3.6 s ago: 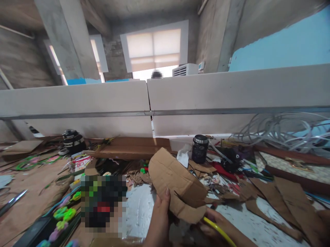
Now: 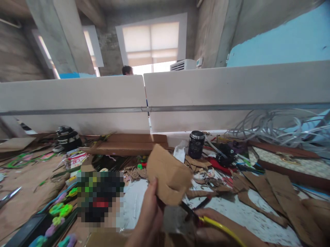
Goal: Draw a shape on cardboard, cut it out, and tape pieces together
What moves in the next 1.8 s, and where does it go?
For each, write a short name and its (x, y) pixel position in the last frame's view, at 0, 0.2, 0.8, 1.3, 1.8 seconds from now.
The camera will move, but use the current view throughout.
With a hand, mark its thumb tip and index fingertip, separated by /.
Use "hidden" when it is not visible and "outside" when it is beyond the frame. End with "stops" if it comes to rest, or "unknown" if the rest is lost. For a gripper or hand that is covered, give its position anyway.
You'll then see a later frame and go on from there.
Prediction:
rounded brown cardboard piece: (169, 175) (158, 169) (187, 190) (192, 189) (199, 196)
left hand: (157, 177)/(159, 172) (149, 172)/(151, 167) (181, 189)/(187, 188) (183, 195)/(193, 193) (189, 202)/(197, 203)

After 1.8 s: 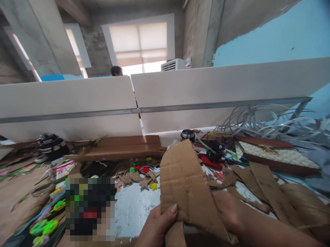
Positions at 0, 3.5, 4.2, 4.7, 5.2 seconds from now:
rounded brown cardboard piece: (188, 196) (168, 184) (159, 177) (160, 181) (161, 185)
yellow-handled scissors: hidden hidden (210, 211) (191, 228) hidden
left hand: (179, 204)/(188, 203) (167, 194)/(166, 183) (148, 180)/(149, 175) (147, 184)/(149, 179) (149, 186)/(152, 181)

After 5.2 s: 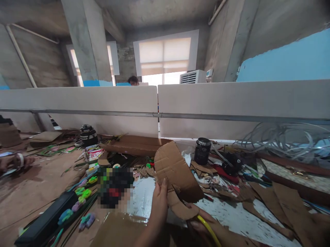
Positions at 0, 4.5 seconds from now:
rounded brown cardboard piece: (176, 178) (192, 193)
left hand: (167, 176)/(168, 175) (182, 187)/(181, 184)

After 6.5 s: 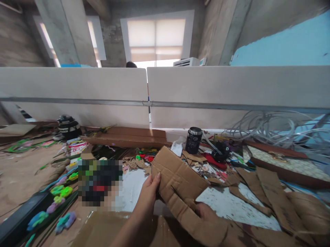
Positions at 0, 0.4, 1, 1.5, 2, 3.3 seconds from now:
rounded brown cardboard piece: (179, 185) (168, 176) (175, 188) (184, 185) stops
left hand: (163, 172)/(163, 170) (147, 165)/(149, 163) (159, 168)/(161, 167) (173, 179)/(178, 181) (175, 181)/(182, 182) (171, 178)/(176, 177)

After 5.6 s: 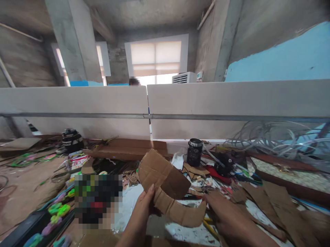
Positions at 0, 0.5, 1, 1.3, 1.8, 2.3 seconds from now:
rounded brown cardboard piece: (165, 183) (168, 184) (168, 180) (175, 186) (180, 191) (181, 193)
yellow-handled scissors: hidden (216, 208) (227, 204) (206, 218) (196, 218) (195, 218)
left hand: (156, 183)/(159, 191) (155, 182)/(157, 181) (158, 186)/(158, 190) (165, 193)/(164, 193) (173, 199)/(168, 186) (176, 201)/(168, 182)

